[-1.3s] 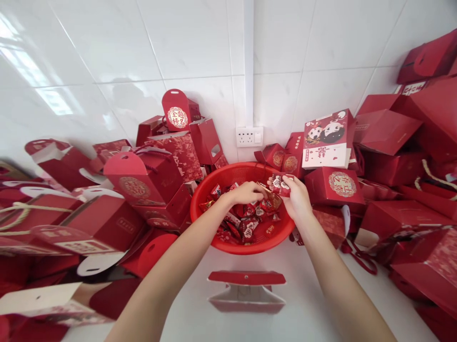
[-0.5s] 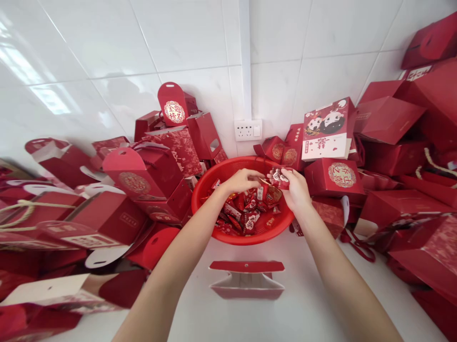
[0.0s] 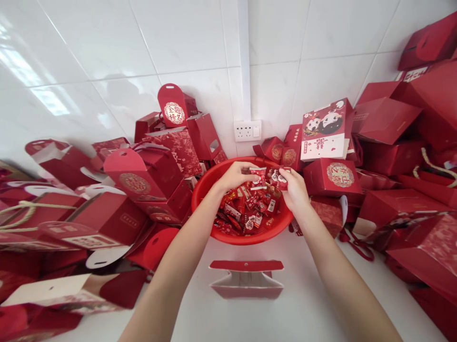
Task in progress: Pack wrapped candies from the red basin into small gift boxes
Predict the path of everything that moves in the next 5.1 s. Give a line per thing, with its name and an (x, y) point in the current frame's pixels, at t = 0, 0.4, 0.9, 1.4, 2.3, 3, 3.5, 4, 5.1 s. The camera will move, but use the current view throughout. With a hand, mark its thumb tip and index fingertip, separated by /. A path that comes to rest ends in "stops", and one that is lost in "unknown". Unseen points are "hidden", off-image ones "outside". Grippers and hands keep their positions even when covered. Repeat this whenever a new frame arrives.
left hand: (262, 180)/(263, 174) (262, 175)/(260, 172) (269, 171)/(268, 166) (270, 171)/(267, 169) (256, 209)/(266, 196) (247, 205)/(254, 202) (251, 214)/(260, 206) (253, 211)/(254, 204) (257, 186)/(255, 184)

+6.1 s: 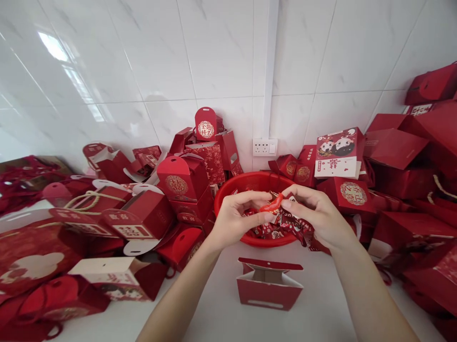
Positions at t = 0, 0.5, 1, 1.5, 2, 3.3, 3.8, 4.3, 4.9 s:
red gift box with oval window: (268, 286) (268, 272) (267, 273) (267, 271) (266, 272) stops
bunch of red and white wrapped candies: (300, 226) (325, 240) (308, 238) (293, 230) (273, 227) (271, 231) (276, 229) (281, 227) (284, 226)
small orange-red wrapped candy: (273, 203) (293, 237) (279, 239) hidden hidden hidden hidden hidden hidden
left hand: (275, 216)/(273, 197) (263, 252)/(270, 257) (264, 242)/(273, 246) (266, 255)/(272, 239) (266, 257)/(268, 243) (265, 259)/(263, 245) (265, 258)/(259, 244) (264, 257)/(269, 241) (265, 259)/(266, 239)
right hand: (282, 200)/(280, 202) (302, 230)/(303, 235) (288, 234)/(284, 240) (277, 217)/(274, 219) (268, 210)/(266, 214) (263, 214)/(261, 216) (262, 213)/(262, 215) (272, 233)/(276, 228) (275, 231)/(283, 229)

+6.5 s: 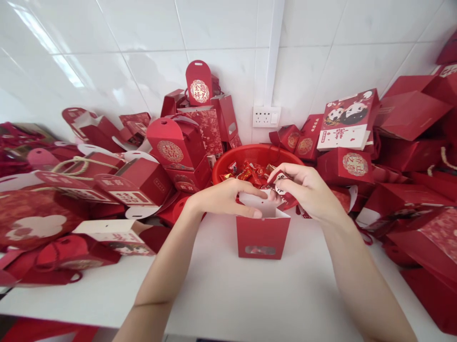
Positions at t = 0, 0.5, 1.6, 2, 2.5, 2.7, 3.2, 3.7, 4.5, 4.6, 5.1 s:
red gift box with oval window: (262, 233) (266, 239) (262, 233) (261, 235) (263, 231) (262, 221) (261, 198) (264, 205) (270, 207) (271, 207) (272, 204)
bunch of red and white wrapped candies: (281, 185) (275, 183) (269, 198) (265, 215) hidden hidden hidden hidden hidden hidden hidden
left hand: (261, 218)/(271, 200) (273, 194)/(254, 204) (258, 215)/(259, 215) (255, 226)/(269, 210) (253, 221)/(267, 210) (254, 203)/(265, 197) (253, 172)/(251, 141) (250, 176)/(259, 171) (261, 175)/(256, 180) (262, 173)/(257, 179) (260, 168)/(249, 176)
right hand: (273, 181)/(270, 184) (276, 171)/(281, 169) (276, 195)/(274, 196) (271, 211)/(267, 215) (280, 192)/(275, 197) (285, 181)/(281, 163) (280, 177)/(276, 173) (283, 167)/(284, 183) (281, 176)/(283, 186) (283, 175)/(283, 185) (298, 182)/(290, 184)

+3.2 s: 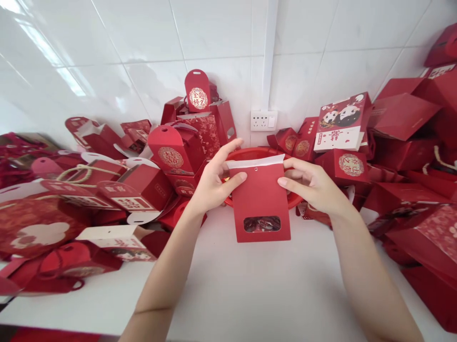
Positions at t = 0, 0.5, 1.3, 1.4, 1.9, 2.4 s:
red gift box with oval window: (260, 200) (263, 207) (268, 209) (269, 209) (270, 206) (277, 202)
left hand: (251, 175)/(249, 146) (249, 180)/(257, 175) (259, 178)/(254, 183) (260, 176)/(255, 182) (257, 172)/(247, 180) (258, 169)/(261, 170)
right hand: (278, 179)/(274, 175) (280, 170)/(282, 185) (279, 178)/(280, 188) (281, 177)/(281, 187) (294, 184)/(287, 186) (304, 178)/(297, 188)

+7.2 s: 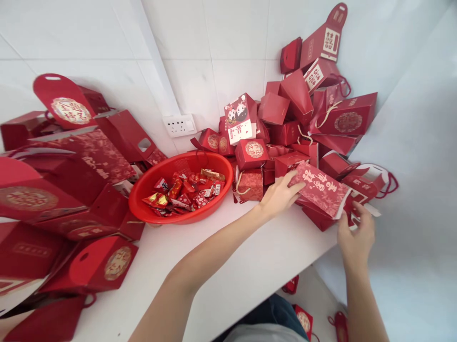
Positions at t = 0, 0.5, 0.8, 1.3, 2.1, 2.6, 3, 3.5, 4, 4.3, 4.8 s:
red gift box with pink floral print: (320, 190) (278, 208) (221, 237) (192, 251) (200, 248) stops
red candy packet with cartoon couple and yellow mark: hidden hidden hidden hidden (194, 177) (186, 173) (183, 172) (201, 166) (205, 164) stops
left hand: (297, 193)/(304, 185) (261, 232)/(259, 205) (203, 223)/(194, 197) (186, 218)/(190, 216) (170, 193)/(174, 184) (193, 182)/(187, 162) (188, 180)/(188, 165) (181, 210)/(186, 200) (188, 184)/(186, 188) (184, 181)/(188, 177) (201, 216)/(215, 197)
right hand: (341, 210)/(348, 200) (307, 216)/(303, 205) (247, 206)/(251, 221) (191, 216)/(199, 227) (194, 177)/(195, 172) (185, 176)/(192, 176) (184, 172)/(191, 173) (198, 162)/(207, 163) (201, 162)/(205, 160) stops

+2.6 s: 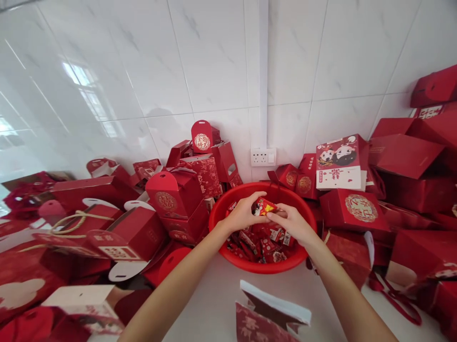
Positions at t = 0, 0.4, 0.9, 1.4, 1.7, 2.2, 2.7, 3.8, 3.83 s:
red candy packet with cartoon couple and yellow mark: (265, 207) (265, 206) (284, 206) (288, 204) stops
left hand: (269, 219)/(267, 194) (268, 217)/(269, 198) (247, 241)/(253, 231) (262, 217)/(258, 220) (258, 212)/(262, 208) (266, 261)/(285, 243) (260, 215)/(263, 210) (271, 215)/(265, 212) (272, 215)/(265, 212)
right hand: (265, 212)/(269, 212) (268, 209)/(271, 209) (283, 201)/(290, 203) (285, 201)/(289, 199) stops

